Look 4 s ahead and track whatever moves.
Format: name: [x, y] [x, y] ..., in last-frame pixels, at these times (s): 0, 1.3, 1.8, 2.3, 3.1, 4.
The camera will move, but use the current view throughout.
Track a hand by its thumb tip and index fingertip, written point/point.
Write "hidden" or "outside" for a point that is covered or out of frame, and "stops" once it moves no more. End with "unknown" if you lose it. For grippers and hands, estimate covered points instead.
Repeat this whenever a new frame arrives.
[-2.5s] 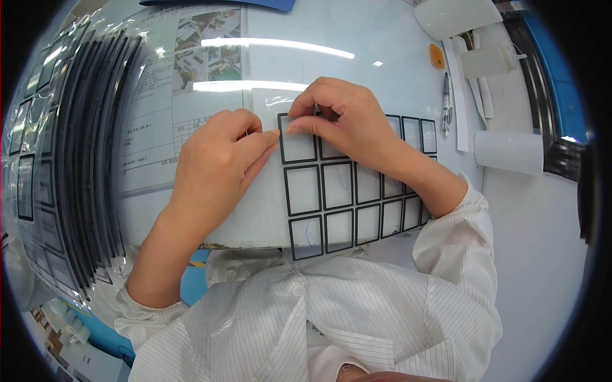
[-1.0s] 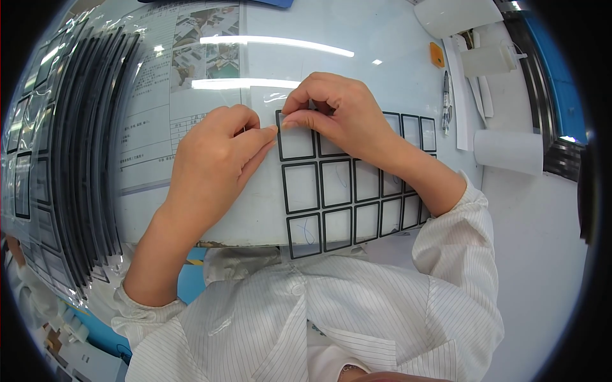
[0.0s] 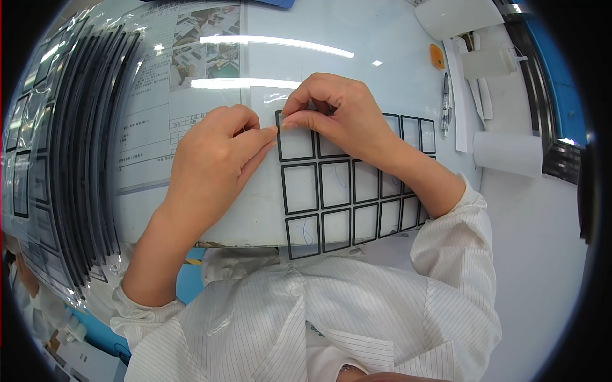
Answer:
left hand: [267, 144]/[263, 139] [265, 147]/[267, 135] [267, 145]/[265, 137] [268, 144]/[265, 137] [261, 130]/[258, 121] [279, 101]/[269, 93]
right hand: [290, 121]/[293, 114] [290, 119]/[291, 112] [290, 121]/[292, 113] [291, 119]/[294, 112] [307, 88]/[298, 79] [318, 98]/[310, 93]

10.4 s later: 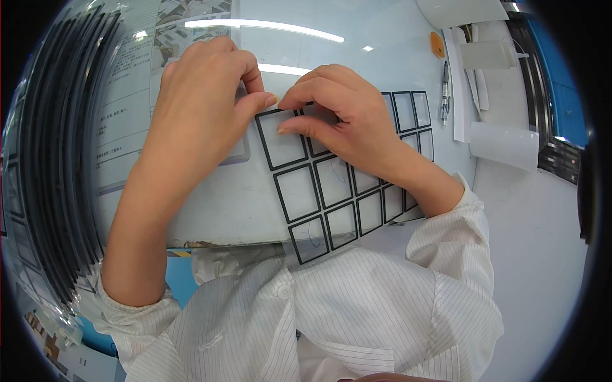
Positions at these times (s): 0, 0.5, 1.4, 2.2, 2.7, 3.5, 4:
left hand: [256, 96]/[239, 89] [242, 96]/[227, 87] [244, 96]/[227, 87] stops
right hand: [287, 125]/[291, 103] [275, 132]/[274, 115] [271, 126]/[275, 115] [272, 124]/[275, 116] [272, 124]/[275, 116] [277, 122]/[279, 112] [276, 122]/[279, 113]

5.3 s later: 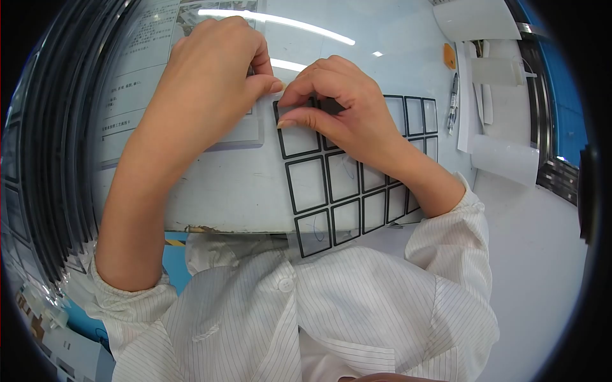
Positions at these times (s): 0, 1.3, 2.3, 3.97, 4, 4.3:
left hand: [263, 81]/[247, 72] [293, 88]/[275, 76] [275, 79]/[255, 74] [267, 81]/[250, 78] [266, 81]/[249, 77] [271, 86]/[252, 78]
right hand: [286, 120]/[292, 106] [312, 145]/[312, 137] [306, 146]/[306, 139] [298, 151]/[299, 142] stops

